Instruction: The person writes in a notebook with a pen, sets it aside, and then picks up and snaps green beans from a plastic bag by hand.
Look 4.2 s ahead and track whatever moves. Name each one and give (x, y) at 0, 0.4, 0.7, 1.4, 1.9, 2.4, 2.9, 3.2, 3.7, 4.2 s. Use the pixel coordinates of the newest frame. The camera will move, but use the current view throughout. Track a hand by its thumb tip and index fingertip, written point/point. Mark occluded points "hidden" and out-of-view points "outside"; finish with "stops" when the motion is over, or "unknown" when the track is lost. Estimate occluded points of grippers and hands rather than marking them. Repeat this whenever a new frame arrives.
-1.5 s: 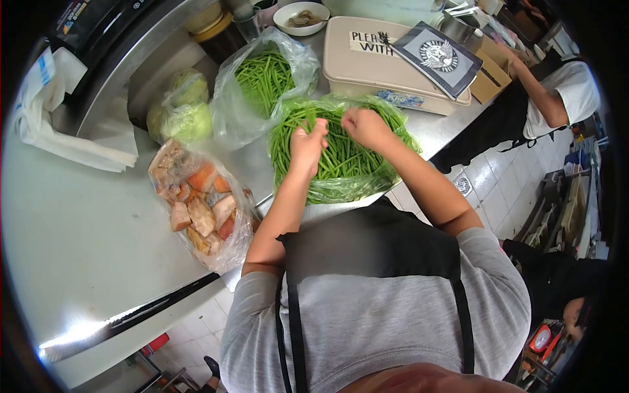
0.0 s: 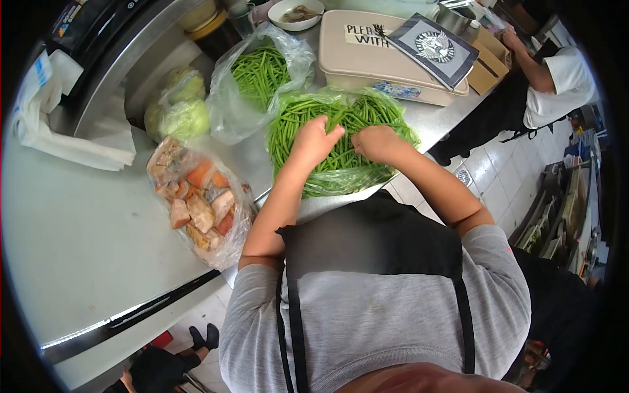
handful of green beans: (331, 122) (310, 109) (292, 102) (309, 117) (299, 105) (250, 59) hidden hidden hidden hidden
left hand: (341, 129)/(331, 126) (324, 111)/(325, 112) (310, 101)/(314, 105) (326, 122)/(323, 120) (315, 108)/(315, 109) (257, 58)/(236, 49) (227, 96)/(216, 95) (300, 91)/(307, 95) (326, 117)/(323, 118) (322, 100)/(328, 109)
right hand: (357, 150)/(362, 146) (344, 102)/(346, 104) (338, 123)/(339, 127) (326, 113)/(329, 111) (329, 117)/(331, 121) (332, 131)/(341, 124) (344, 127)/(348, 130) (346, 124)/(348, 127) (347, 109)/(344, 101) (346, 79)/(343, 94)

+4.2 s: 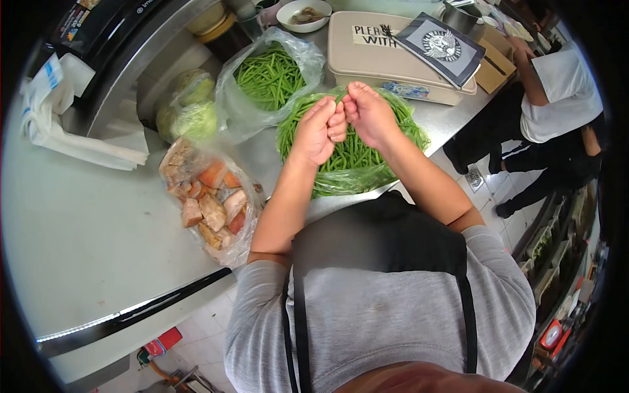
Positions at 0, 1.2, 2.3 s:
green bean: (341, 99) (304, 108) (292, 112)
left hand: (331, 101)/(337, 109) (305, 107)/(313, 105) (284, 94)/(292, 98)
right hand: (353, 80)/(351, 95) (317, 117)/(315, 113) (348, 117)/(355, 122)

